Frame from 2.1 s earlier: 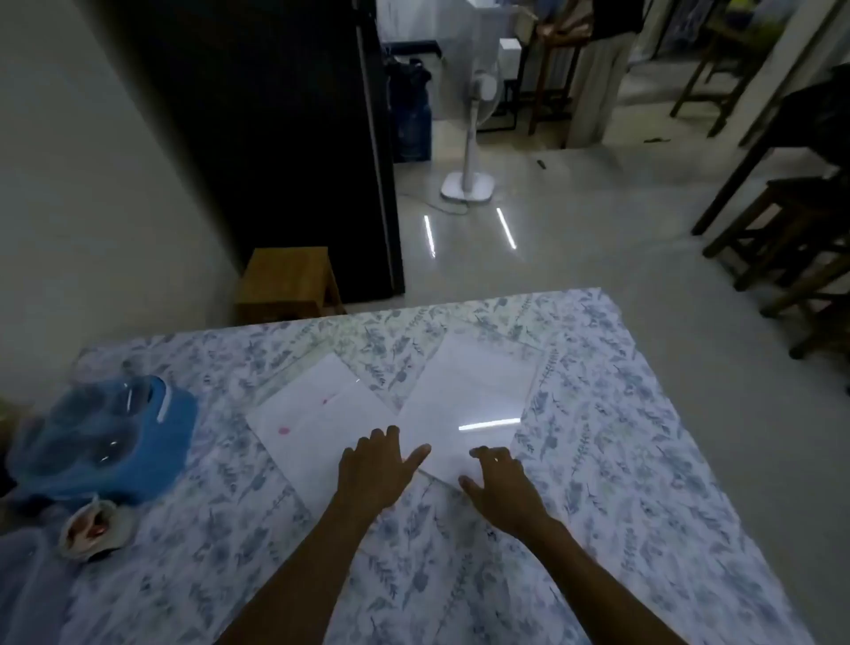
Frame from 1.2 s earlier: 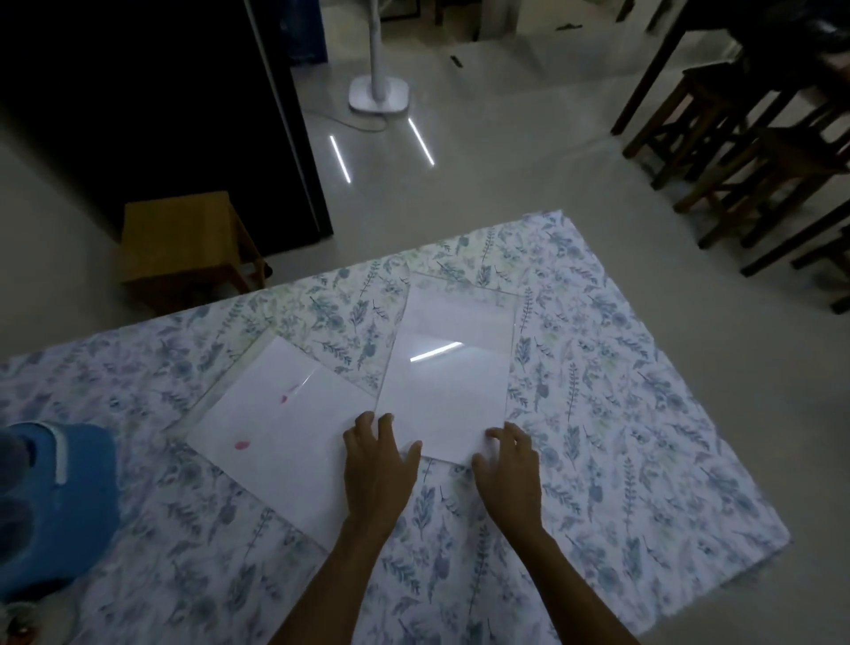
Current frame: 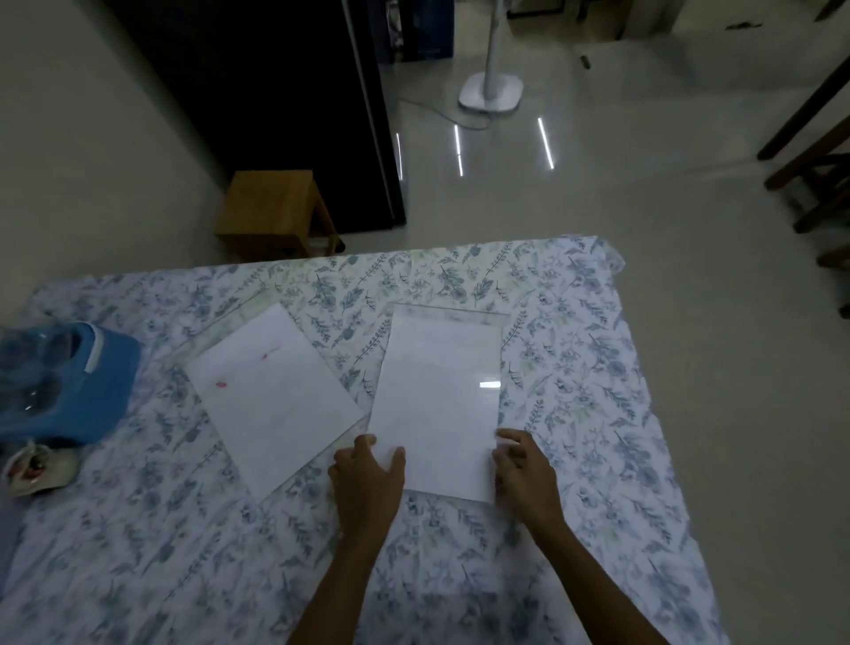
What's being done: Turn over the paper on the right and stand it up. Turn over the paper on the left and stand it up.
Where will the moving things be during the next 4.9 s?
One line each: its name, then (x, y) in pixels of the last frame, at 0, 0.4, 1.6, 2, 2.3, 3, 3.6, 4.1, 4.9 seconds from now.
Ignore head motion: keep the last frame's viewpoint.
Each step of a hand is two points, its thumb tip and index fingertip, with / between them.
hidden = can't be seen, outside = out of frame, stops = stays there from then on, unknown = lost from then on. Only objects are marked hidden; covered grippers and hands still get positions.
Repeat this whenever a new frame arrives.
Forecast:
Thai food menu in a clear stand: (437, 403) (453, 430) (406, 382) (412, 333) stops
Chinese food menu in a clear stand: (272, 396) (272, 396) (272, 396) (272, 396) (272, 396) (272, 396) (272, 396) (272, 396) (251, 448)
left hand: (401, 448)/(375, 440) (420, 491)/(398, 473) (326, 375)/(288, 336) (352, 299)/(312, 267) (367, 302)/(319, 273) (340, 349)/(297, 308) (235, 414)/(210, 389) (240, 433)/(218, 411) (204, 497)/(188, 486)
right hand: (500, 446)/(497, 432) (531, 471)/(524, 465) (482, 383)/(500, 356) (473, 311)/(489, 289) (475, 332)/(488, 307) (438, 361)/(457, 342) (317, 401)/(352, 380) (301, 420)/(330, 401) (297, 485)/(315, 467)

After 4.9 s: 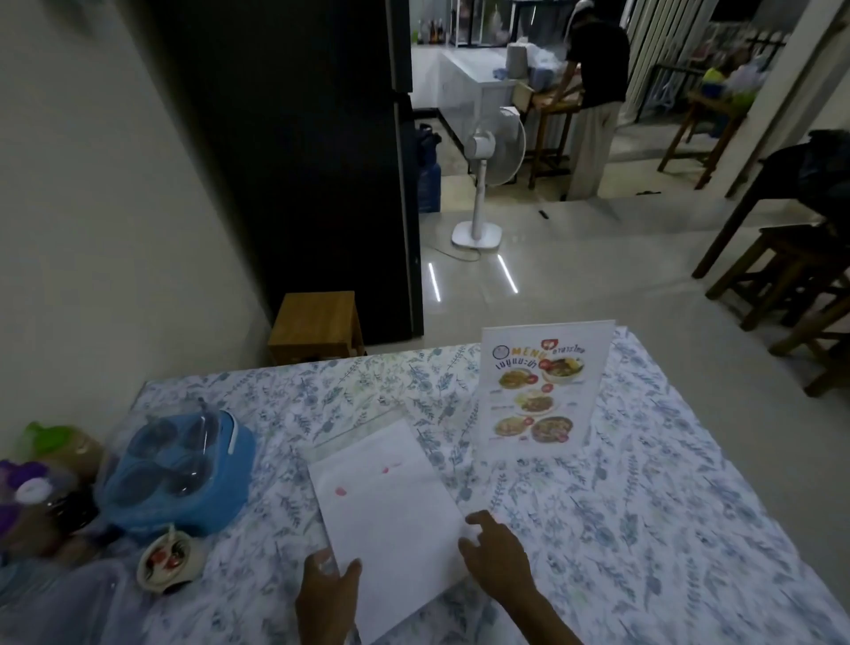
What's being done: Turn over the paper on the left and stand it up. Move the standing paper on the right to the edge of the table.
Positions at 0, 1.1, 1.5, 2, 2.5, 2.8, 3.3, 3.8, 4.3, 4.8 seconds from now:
Thai food menu in a clear stand: (541, 392) (541, 392) (541, 392) (541, 392) (541, 392) (541, 392) (541, 392) (541, 392) (537, 391) (580, 349)
Chinese food menu in a clear stand: (389, 519) (430, 604) (413, 517) (378, 445) (379, 429) (383, 427) (375, 431) stops
left hand: (364, 566)/(338, 561) (377, 622)/(344, 617) (349, 510)/(315, 508) (321, 394)/(313, 412) (330, 426)/(315, 424) (343, 447)/(321, 441) (407, 479)/(371, 474) (540, 445)/(496, 431) (509, 401)/(468, 383) (550, 350)/(526, 344)
right hand: (460, 540)/(465, 525) (528, 605)/(528, 572) (490, 494)/(491, 463) (428, 418)/(440, 397) (406, 423)/(435, 389) (413, 428)/(436, 403) (468, 439)/(486, 408) (610, 445)/(626, 418) (580, 395)/(591, 385) (627, 346)/(631, 347)

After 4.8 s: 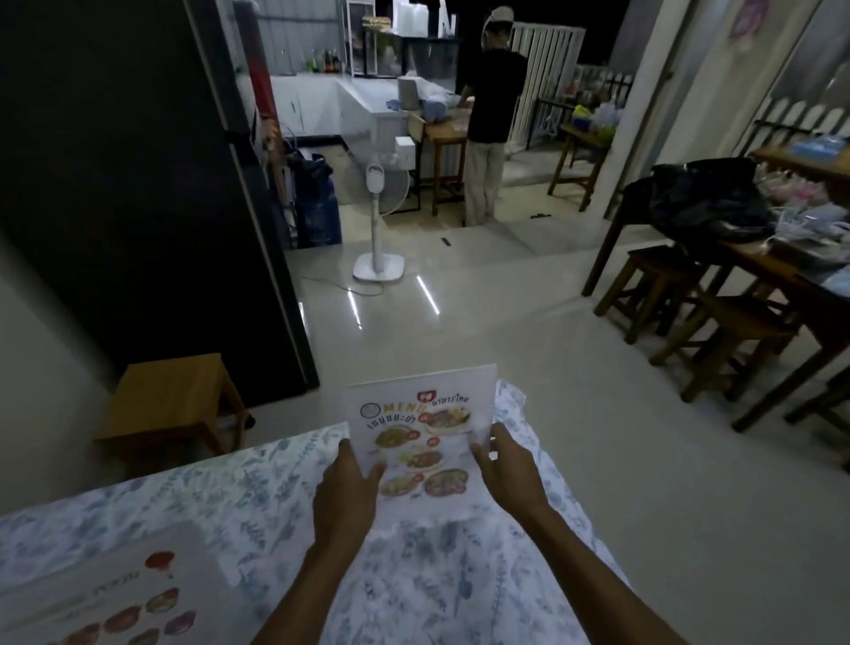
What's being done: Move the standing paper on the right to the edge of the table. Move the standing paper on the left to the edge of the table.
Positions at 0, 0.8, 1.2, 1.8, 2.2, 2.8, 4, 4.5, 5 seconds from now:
Thai food menu in a clear stand: (422, 448) (465, 366) (468, 363) (471, 366) (471, 366) (471, 366) (471, 366) hidden hidden
Chinese food menu in a clear stand: (120, 605) (120, 605) (120, 605) (120, 605) (120, 605) (120, 605) outside outside outside
left hand: (384, 457)/(359, 449) (447, 371)/(423, 372) (453, 375)/(428, 376) (441, 411)/(406, 398) (373, 523)/(338, 502) outside outside outside outside
right hand: (472, 440)/(480, 436) (508, 356)/(513, 357) (513, 362)/(518, 361) (505, 419)/(511, 402) (402, 511)/(410, 485) (210, 644)/(235, 591) (67, 497)/(81, 499) outside outside

